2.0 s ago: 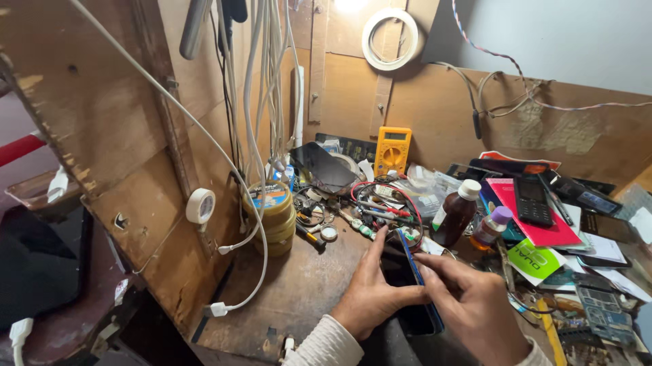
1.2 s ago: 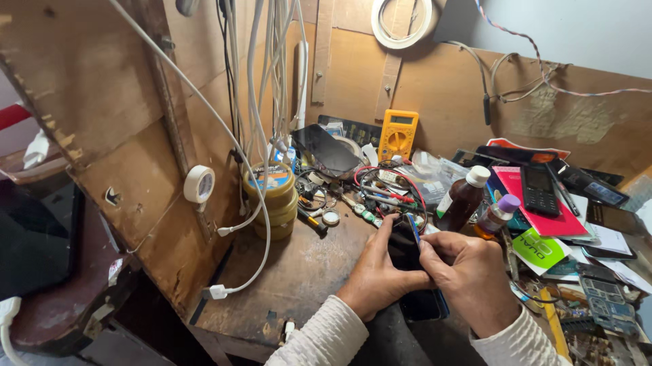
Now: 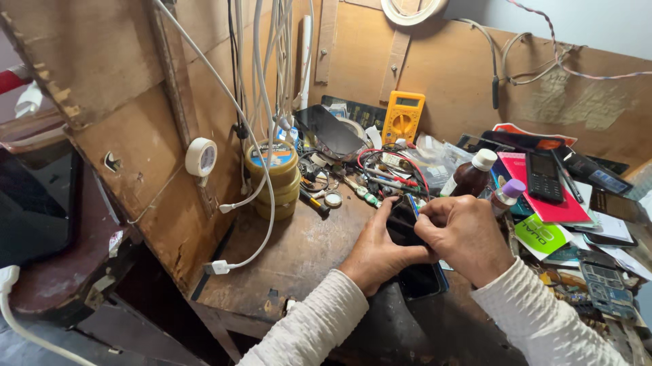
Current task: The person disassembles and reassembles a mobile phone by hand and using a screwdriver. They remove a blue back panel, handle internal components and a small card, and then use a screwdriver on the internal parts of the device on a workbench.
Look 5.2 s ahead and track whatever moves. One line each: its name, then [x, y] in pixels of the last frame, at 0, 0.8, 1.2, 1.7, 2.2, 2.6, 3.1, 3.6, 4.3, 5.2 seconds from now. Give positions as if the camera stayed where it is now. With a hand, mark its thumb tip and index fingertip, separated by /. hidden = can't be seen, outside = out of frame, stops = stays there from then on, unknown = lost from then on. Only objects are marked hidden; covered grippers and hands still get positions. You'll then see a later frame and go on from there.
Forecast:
left hand: [436, 256]/[418, 208] [434, 255]/[417, 206] [438, 258]/[417, 202] [436, 256]/[416, 201] [429, 258]/[413, 208] [426, 253]/[412, 203] [412, 239]/[414, 208] [418, 247]/[414, 214] [433, 256]/[409, 208] [432, 251]/[380, 194]
right hand: [420, 220]/[421, 214] [421, 216]/[426, 218] [423, 222]/[420, 219] [422, 224]/[422, 219] [416, 224]/[423, 225] [414, 216]/[416, 211] [442, 286]/[443, 260] [437, 289]/[437, 266] [447, 289]/[446, 267] [508, 304]/[488, 288]

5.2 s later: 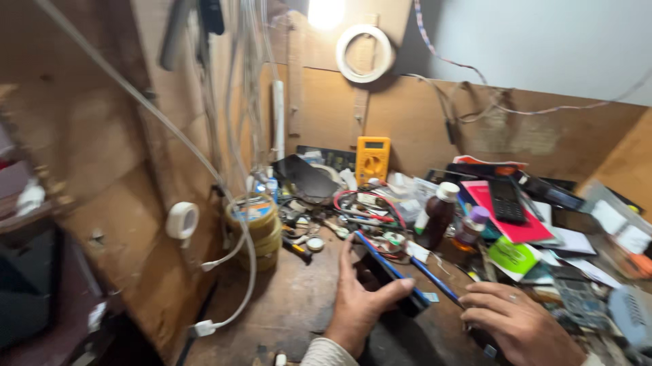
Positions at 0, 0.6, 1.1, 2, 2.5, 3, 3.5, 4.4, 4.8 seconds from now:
blue phone back panel: [392, 269] [368, 269] [342, 266] [338, 271] [355, 275] [355, 278] [362, 278] [440, 271] [474, 284]
left hand: [408, 284]/[357, 235] [411, 284]/[356, 230] [414, 278]/[358, 230] [413, 277]/[365, 230] [417, 277]/[363, 230] [416, 280]/[360, 234] [408, 287]/[356, 232] [379, 270]/[380, 245] [363, 259]/[375, 254]
right hand: [490, 327]/[469, 313] [438, 258]/[429, 251] [409, 271]/[407, 262] [403, 267]/[404, 259] [402, 267]/[401, 257] [400, 262]/[400, 255] [443, 270]/[450, 268] [436, 275]/[439, 274] [486, 288]/[479, 290]

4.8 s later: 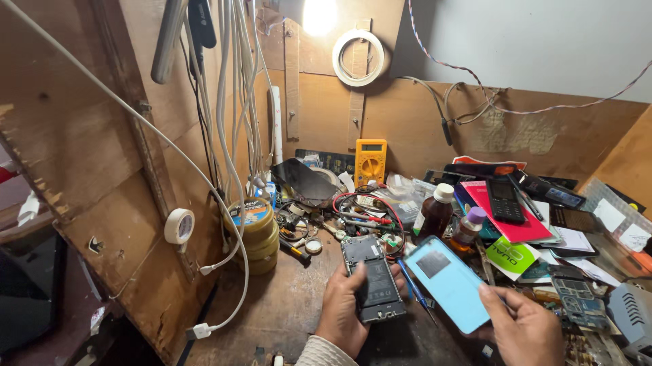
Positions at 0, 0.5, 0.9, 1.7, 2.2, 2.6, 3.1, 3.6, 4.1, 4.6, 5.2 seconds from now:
black smartphone body: [373, 279] [381, 280] [378, 278] [391, 306] [389, 310] [390, 309] [395, 315] stops
blue phone back panel: [450, 284] [452, 301] [447, 309] [447, 309] [447, 309] [447, 309] [447, 309] [447, 309] [447, 311] [469, 304] [480, 302]
left hand: [360, 260]/[373, 256] [378, 266]/[384, 251] [370, 269]/[384, 257] [391, 275]/[386, 267] [389, 280]/[387, 272] [374, 272]/[381, 259] [384, 276]/[385, 257] [381, 277]/[382, 258] [382, 278]/[381, 258] [379, 277]/[378, 259] [384, 278]/[385, 255]
right hand: [484, 288]/[478, 290] [488, 305]/[491, 300] [478, 305]/[484, 302] [408, 309]/[403, 306] [404, 306]/[400, 308] [418, 294]/[412, 303] [411, 289]/[406, 284] [416, 284]/[411, 289] [434, 322]/[454, 300] [446, 324]/[478, 293] [461, 317]/[491, 297]

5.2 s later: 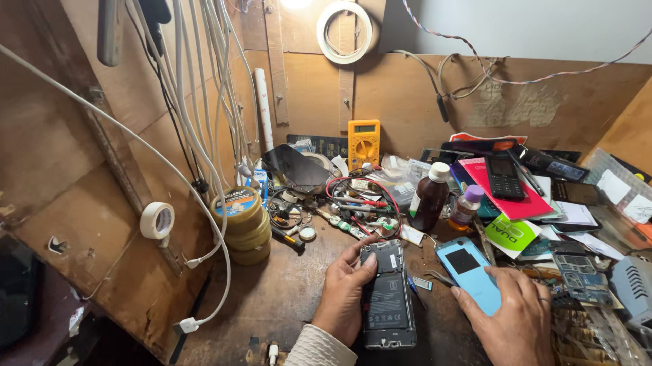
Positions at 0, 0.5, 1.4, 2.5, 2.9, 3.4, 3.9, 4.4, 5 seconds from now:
black smartphone body: [387, 295] [387, 294] [389, 295] [387, 293] [370, 292] stops
left hand: [377, 259]/[378, 236] [375, 259]/[378, 239] [374, 257]/[372, 241] [381, 266]/[370, 235] [362, 260]/[346, 245] [366, 262]/[358, 244] stops
right hand: [458, 294]/[489, 273] [461, 282]/[469, 270] [415, 268]/[405, 272] [433, 265]/[428, 262] [451, 272]/[455, 272] [432, 258]/[435, 251] [424, 255]/[429, 252] [401, 247]/[407, 251] [381, 252]/[381, 253]

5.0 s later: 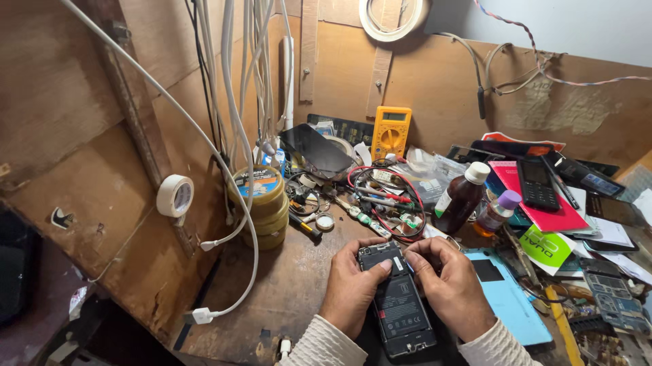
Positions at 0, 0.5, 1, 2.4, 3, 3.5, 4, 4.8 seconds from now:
blue precision screwdriver: [410, 266] hidden hidden [417, 264] [463, 240] [453, 251] [449, 253] [446, 254]
right hand: [409, 257]/[407, 257] [404, 258]/[404, 257] [406, 259]/[400, 257] [421, 273]/[436, 270] [454, 239]/[460, 222] [441, 250]/[469, 224] [438, 252]/[463, 228] [435, 252]/[461, 228]

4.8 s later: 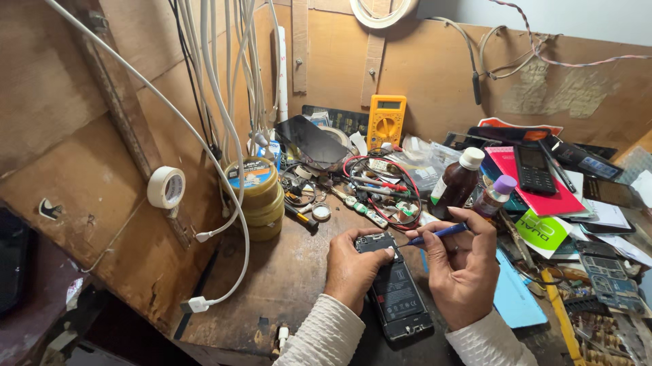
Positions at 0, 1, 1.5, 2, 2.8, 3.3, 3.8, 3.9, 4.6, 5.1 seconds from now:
blue precision screwdriver: [435, 235] [422, 225] stops
left hand: [391, 254]/[382, 236] [391, 256]/[380, 237] [391, 255]/[381, 237] [391, 256]/[383, 238] [399, 263]/[387, 237] [400, 265]/[386, 239] [398, 267]/[385, 241] [400, 267]/[386, 241] [400, 265]/[387, 237] [398, 261]/[386, 237]
right hand: [427, 235]/[452, 211] [413, 227]/[422, 214] [403, 224]/[421, 207] [410, 230]/[420, 210] [406, 229]/[425, 207] [409, 236]/[428, 211] [410, 242]/[424, 212] [407, 237]/[423, 210] [406, 234]/[430, 214] [403, 227]/[430, 209]

